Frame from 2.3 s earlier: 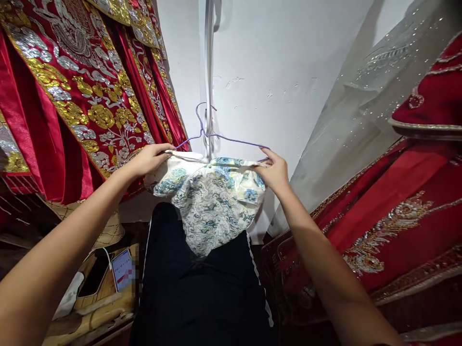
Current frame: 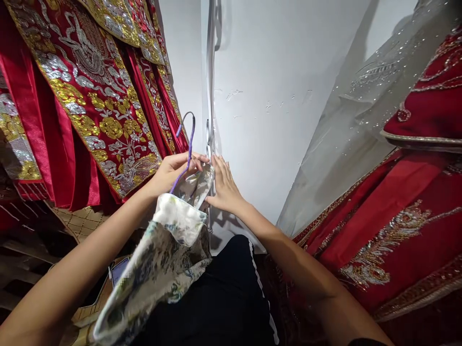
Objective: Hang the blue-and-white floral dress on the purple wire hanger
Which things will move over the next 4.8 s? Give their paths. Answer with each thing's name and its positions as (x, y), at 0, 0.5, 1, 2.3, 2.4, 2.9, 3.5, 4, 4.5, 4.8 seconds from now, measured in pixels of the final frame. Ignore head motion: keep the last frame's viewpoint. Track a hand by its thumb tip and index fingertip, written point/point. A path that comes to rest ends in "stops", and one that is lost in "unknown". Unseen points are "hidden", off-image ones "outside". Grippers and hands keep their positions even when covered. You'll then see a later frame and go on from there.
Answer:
blue-and-white floral dress: (167, 252) (203, 197) (208, 207) (207, 198) (207, 198) (210, 207) (207, 202) (217, 214) (215, 232) (224, 220)
purple wire hanger: (185, 171) (221, 145) (212, 148) stops
left hand: (197, 162)/(200, 172) (158, 174)/(177, 176) unknown
right hand: (201, 196)/(209, 158) (233, 175)/(246, 145) (228, 189)/(227, 163) (214, 165)/(211, 170) (215, 160)/(211, 164) (215, 165)/(213, 173) (211, 209)/(208, 219) (214, 222)/(216, 232) (206, 216)/(205, 203) (220, 188)/(221, 184)

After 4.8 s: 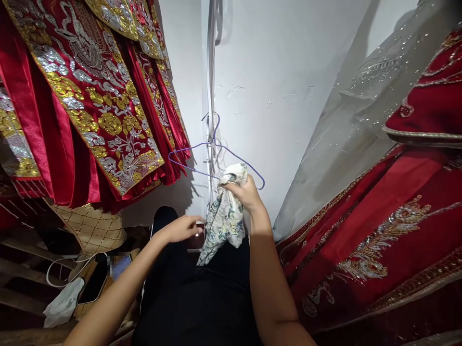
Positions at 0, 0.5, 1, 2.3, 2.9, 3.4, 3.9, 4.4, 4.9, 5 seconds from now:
blue-and-white floral dress: (224, 216) (215, 207) (204, 215) (214, 206) (219, 199) (218, 199) (214, 198) (228, 189) (176, 237) (168, 237)
purple wire hanger: (215, 159) (215, 159) (215, 159) (218, 153) (212, 145) (208, 147) (212, 146) (235, 125) (176, 186) (162, 193)
left hand: (205, 228)/(208, 223) (196, 212)/(187, 216) (172, 204)/(171, 207) (175, 156)/(173, 161) (186, 150)/(184, 159) (190, 151)/(188, 160) (177, 152)/(168, 166) (189, 143)/(192, 139) (175, 200)/(178, 190) (158, 196)/(163, 188)
right hand: (221, 185)/(222, 181) (237, 167)/(239, 163) (230, 179)/(233, 183) (257, 190)/(256, 183) (266, 127)/(240, 152) unknown

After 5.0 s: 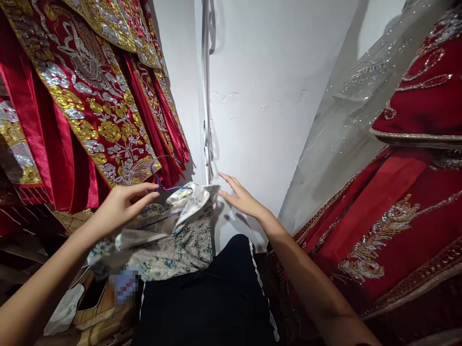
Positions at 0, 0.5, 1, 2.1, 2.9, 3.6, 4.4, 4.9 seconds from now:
blue-and-white floral dress: (166, 240) (193, 201) (203, 204) (198, 201) (202, 200) (207, 196) (208, 200) (224, 197)
purple wire hanger: (160, 197) (179, 145) (195, 157) (205, 163) stops
left hand: (156, 200)/(160, 193) (163, 170)/(167, 158) (190, 190)/(181, 187) (197, 218)/(202, 217) (206, 222)/(208, 220) (202, 151)/(203, 151) (207, 181)/(210, 181) (211, 196)/(210, 183)
right hand: (220, 192)/(218, 174) (242, 145)/(241, 150) (253, 175)/(246, 176) (205, 219)/(205, 228) (204, 226)/(206, 222) (204, 235)/(214, 238) (212, 147)/(214, 150) (291, 169)/(294, 173)

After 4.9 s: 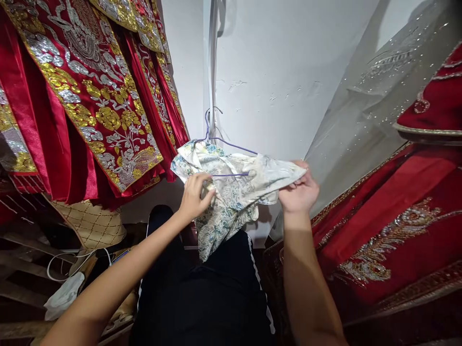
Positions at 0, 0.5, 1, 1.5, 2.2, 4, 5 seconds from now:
blue-and-white floral dress: (227, 194) (214, 211) (202, 236) (217, 244) (205, 218) (208, 199) (211, 185)
purple wire hanger: (219, 154) (219, 154) (219, 154) (219, 154) (219, 154) (203, 145) (195, 128)
left hand: (214, 192)/(213, 179) (174, 172)/(174, 173) (205, 216)/(208, 217) (202, 201)/(210, 217) (169, 216)/(160, 221) (172, 152)/(172, 157) (178, 147)/(177, 150)
right hand: (301, 167)/(304, 172) (264, 205)/(267, 206) (211, 202)/(202, 223) (204, 238)/(205, 235) (233, 183)/(223, 177) (249, 165)/(240, 166) (270, 125)/(256, 122)

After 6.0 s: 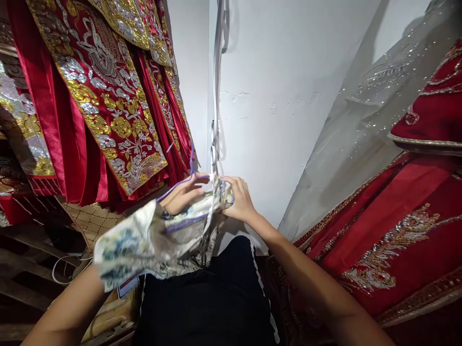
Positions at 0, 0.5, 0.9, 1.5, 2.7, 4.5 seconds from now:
blue-and-white floral dress: (166, 235) (203, 196) (210, 209) (208, 204) (209, 200) (207, 199)
purple wire hanger: (188, 192) (210, 148) (215, 162) stops
left hand: (208, 189)/(216, 181) (195, 216)/(191, 206) (203, 242)/(196, 225) (206, 248)/(200, 232) (211, 244)/(212, 248) (149, 184)/(149, 194)
right hand: (220, 206)/(222, 178) (235, 172)/(246, 145) (256, 189)/(260, 171) (215, 224)/(221, 238) (214, 236)/(212, 245) (218, 199)/(217, 206)

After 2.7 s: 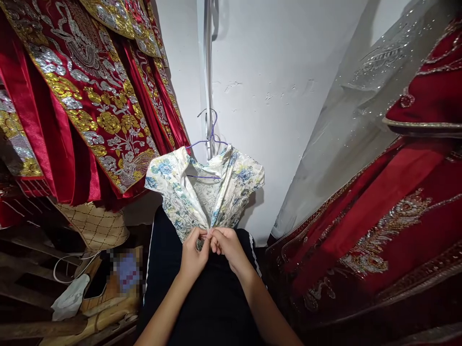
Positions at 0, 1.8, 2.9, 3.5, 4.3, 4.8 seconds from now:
blue-and-white floral dress: (205, 194) (203, 193) (221, 223) (202, 220) (204, 212) (219, 197)
purple wire hanger: (208, 154) (208, 154) (208, 154) (208, 154) (208, 154) (215, 142)
left hand: (209, 238)/(209, 241) (143, 181)/(144, 191) (213, 211)/(213, 221) (176, 211)/(170, 216) (181, 159)/(189, 154) (178, 151)/(173, 149)
right hand: (211, 229)/(209, 239) (213, 193)/(212, 200) (218, 197)/(222, 195) (222, 174)/(221, 175) (226, 184)/(221, 180) (260, 158)/(256, 161)

